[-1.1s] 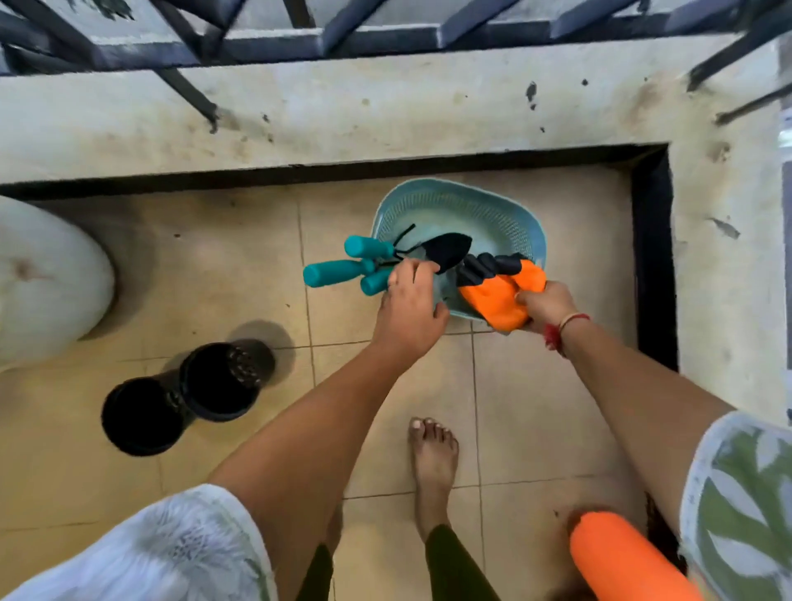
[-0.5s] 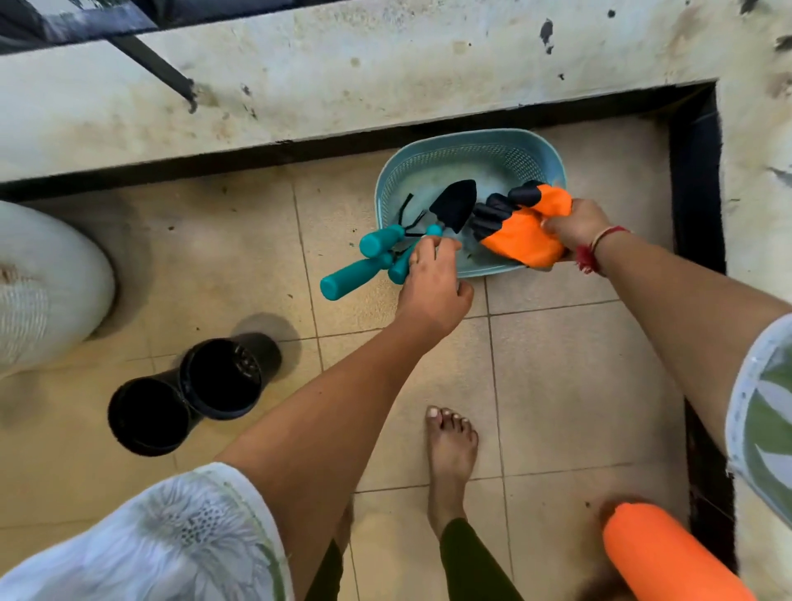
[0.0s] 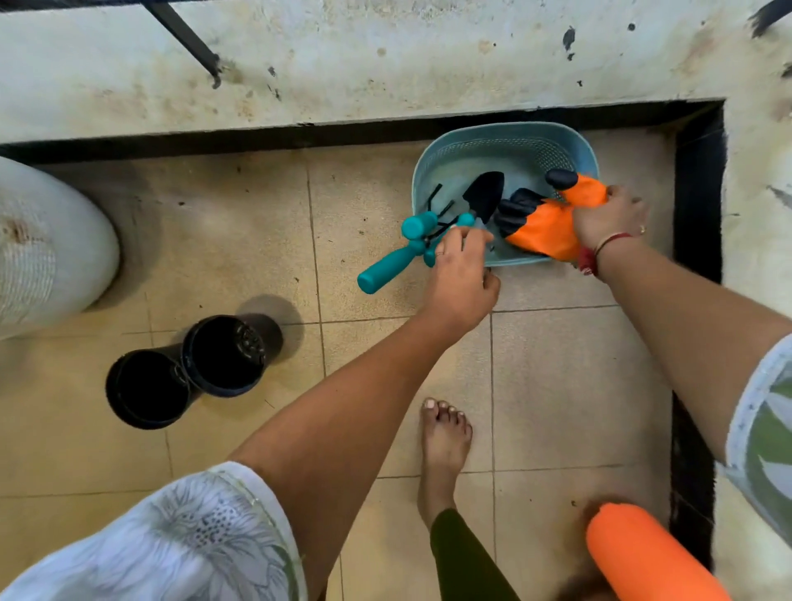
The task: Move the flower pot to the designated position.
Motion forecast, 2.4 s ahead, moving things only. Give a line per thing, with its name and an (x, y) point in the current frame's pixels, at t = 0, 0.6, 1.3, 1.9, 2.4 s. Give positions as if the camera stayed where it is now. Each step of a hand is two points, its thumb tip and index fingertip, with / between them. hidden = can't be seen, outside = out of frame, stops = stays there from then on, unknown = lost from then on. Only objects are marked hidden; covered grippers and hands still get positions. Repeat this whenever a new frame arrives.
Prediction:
small black plastic flower pot: (148, 388) (148, 388) (178, 376) (165, 267) (188, 243)
small black plastic flower pot: (229, 353) (229, 353) (246, 346) (287, 221) (304, 217)
left hand: (488, 273)/(488, 235) (238, 333)/(232, 304) (159, 403)/(157, 408) (154, 315)/(144, 298) (179, 289)/(171, 274)
right hand: (577, 210)/(598, 199) (291, 340)/(275, 329) (264, 340)/(286, 321) (321, 257)/(314, 228) (334, 242)/(330, 224)

